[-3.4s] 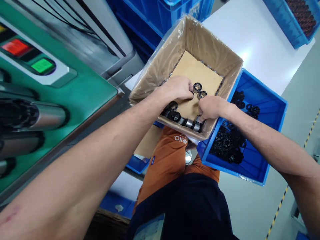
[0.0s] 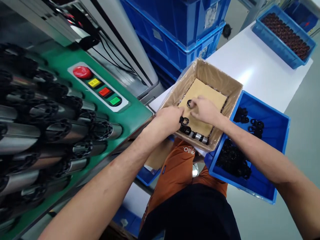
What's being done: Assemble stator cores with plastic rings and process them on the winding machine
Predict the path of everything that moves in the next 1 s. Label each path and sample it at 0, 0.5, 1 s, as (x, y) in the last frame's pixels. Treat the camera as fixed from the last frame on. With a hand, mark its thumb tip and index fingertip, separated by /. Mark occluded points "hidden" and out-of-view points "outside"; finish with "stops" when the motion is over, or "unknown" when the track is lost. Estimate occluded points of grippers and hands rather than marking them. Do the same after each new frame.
bunch of stator cores with black rings: (186, 129) (185, 124) (186, 121)
left hand: (176, 122)/(180, 117) (184, 108)/(190, 98) (184, 112)/(190, 101)
right hand: (192, 114)/(190, 111) (189, 128)/(186, 125) (196, 123)/(187, 122)

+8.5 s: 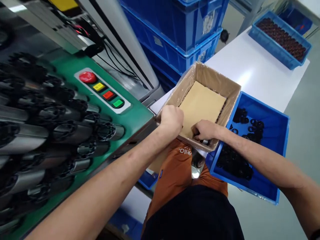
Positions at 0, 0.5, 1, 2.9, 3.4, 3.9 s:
bunch of stator cores with black rings: (197, 132) (196, 124) (189, 124) (98, 103) hidden hidden
left hand: (177, 119)/(179, 121) (188, 107)/(188, 106) (179, 113)/(180, 115) unknown
right hand: (194, 139)/(196, 135) (197, 125)/(193, 123) (190, 124)/(186, 120) (120, 128)/(120, 108) unknown

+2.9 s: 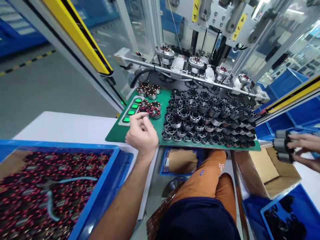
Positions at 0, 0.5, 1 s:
bunch of stator cores with black rings: (284, 146) (218, 110) (210, 108)
left hand: (145, 118)/(146, 115) (151, 116)/(147, 113) (149, 117)/(147, 116)
right hand: (290, 156)/(284, 149) (226, 111)/(215, 112) (216, 108)/(204, 109)

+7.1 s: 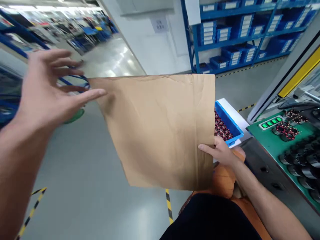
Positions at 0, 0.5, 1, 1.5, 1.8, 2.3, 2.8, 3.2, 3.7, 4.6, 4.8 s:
brown cardboard sheet: (160, 130) (197, 81) (182, 133) (194, 149) (195, 143) (197, 141) (197, 135) stops
left hand: (115, 102)/(87, 70) (138, 117)/(131, 106) unknown
right hand: (195, 148)/(196, 148) (215, 90)/(207, 94) (212, 151)/(200, 149) (216, 162)/(207, 158) (215, 161)/(206, 157) (211, 158)/(203, 153) (206, 150)/(204, 152) (201, 159)/(205, 154) (197, 157)/(206, 155) (197, 155)/(204, 154) (198, 154)/(205, 154)

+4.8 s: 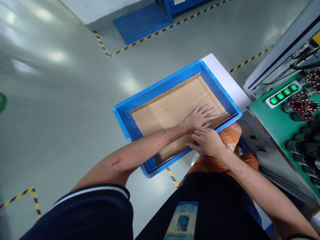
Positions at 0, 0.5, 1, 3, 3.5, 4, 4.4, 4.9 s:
brown cardboard sheet: (179, 119) (180, 119) (181, 116) (186, 120) (184, 124) (173, 131) (171, 128) (176, 119)
left hand: (209, 124)/(218, 116) (184, 145)/(196, 132) (189, 147)/(200, 128) (202, 120)/(206, 103) (201, 106)/(208, 102) (183, 90)/(191, 89) (190, 123)/(192, 95) (194, 137)/(199, 101)
right hand: (185, 145)/(193, 141) (194, 138)/(195, 137) (196, 138)/(205, 138) unknown

